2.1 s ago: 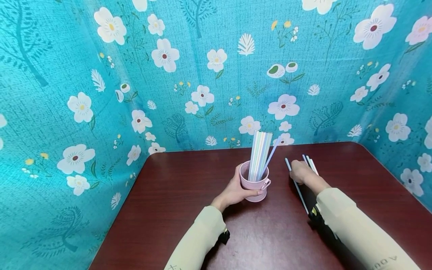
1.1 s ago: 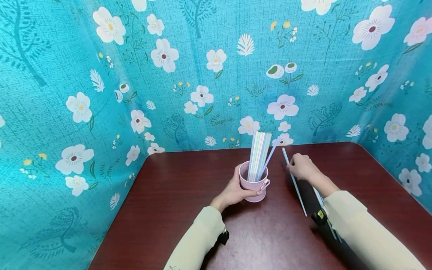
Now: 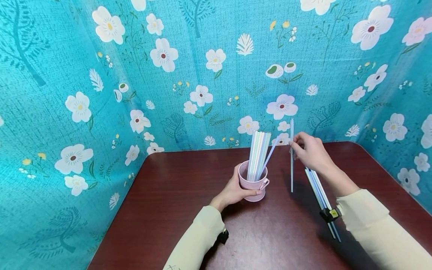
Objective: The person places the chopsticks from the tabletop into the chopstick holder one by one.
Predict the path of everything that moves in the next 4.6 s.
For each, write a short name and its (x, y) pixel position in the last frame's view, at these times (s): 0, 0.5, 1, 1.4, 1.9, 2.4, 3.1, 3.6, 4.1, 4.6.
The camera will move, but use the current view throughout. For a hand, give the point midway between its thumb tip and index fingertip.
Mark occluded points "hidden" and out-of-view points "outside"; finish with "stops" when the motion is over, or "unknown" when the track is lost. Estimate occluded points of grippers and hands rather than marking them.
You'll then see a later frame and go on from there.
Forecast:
light blue straw-like chopstick: (292, 155) (291, 138) (289, 139) (285, 140) (276, 151) (271, 158) stops
right hand: (295, 143) (298, 128) (297, 126) (294, 132) (284, 146) (277, 156) (277, 156) (289, 149) (301, 151) (310, 163)

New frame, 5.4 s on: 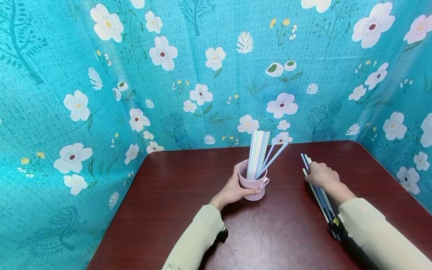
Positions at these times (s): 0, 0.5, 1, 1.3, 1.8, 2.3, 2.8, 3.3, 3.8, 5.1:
pale green straw-like chopstick: (319, 202) (315, 204) (312, 205) (312, 198) (308, 183) (304, 160) (303, 149) (300, 141) (291, 147) (280, 154)
right hand: (312, 179) (307, 182) (304, 183) (304, 181) (305, 162) (311, 141) (317, 131) (316, 126) (309, 131) (293, 145)

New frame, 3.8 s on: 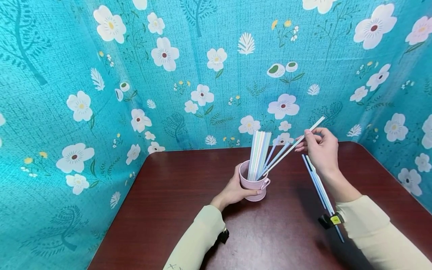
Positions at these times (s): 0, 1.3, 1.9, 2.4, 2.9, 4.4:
pale green straw-like chopstick: (292, 148) (281, 155) (275, 159) stops
right hand: (310, 132) (295, 146) (282, 157) (279, 159) (281, 159) (307, 159)

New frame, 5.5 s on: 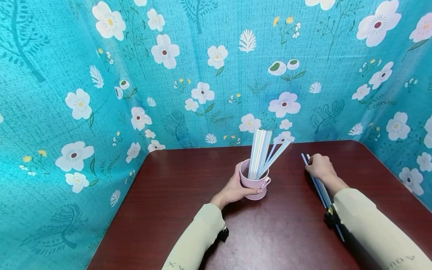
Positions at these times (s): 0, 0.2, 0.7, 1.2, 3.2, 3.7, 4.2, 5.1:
lavender straw-like chopstick: (315, 182) (313, 183) (310, 184) (306, 184) (307, 186) (308, 186) (308, 186) (299, 170)
right hand: (312, 166) (311, 167) (307, 169) (304, 172) (308, 176) unknown

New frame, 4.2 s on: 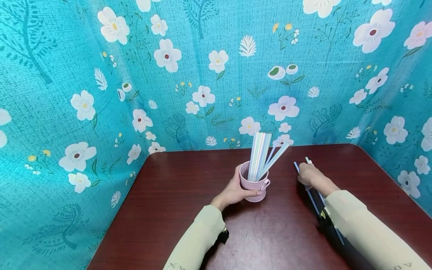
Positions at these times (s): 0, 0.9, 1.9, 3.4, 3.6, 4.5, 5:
lavender straw-like chopstick: (307, 188) (297, 172) (304, 135) (272, 153) (269, 157) (268, 160) (270, 161)
right hand: (307, 178) (300, 161) (313, 128) (277, 152) (274, 155) (274, 158) (288, 147)

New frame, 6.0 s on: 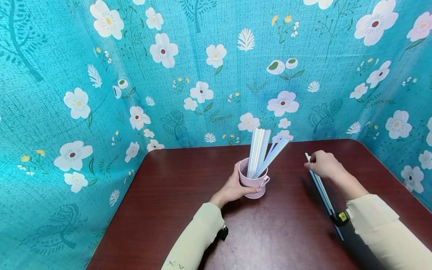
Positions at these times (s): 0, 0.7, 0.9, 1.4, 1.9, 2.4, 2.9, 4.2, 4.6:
blue straw-like chopstick: (326, 205) (324, 204) (324, 205) (322, 206) (316, 204) (312, 193) (304, 165) (293, 146) (294, 145)
right hand: (313, 164) (319, 184) (317, 184) (312, 186) (308, 185) (306, 175) (309, 148) (308, 132) (310, 131)

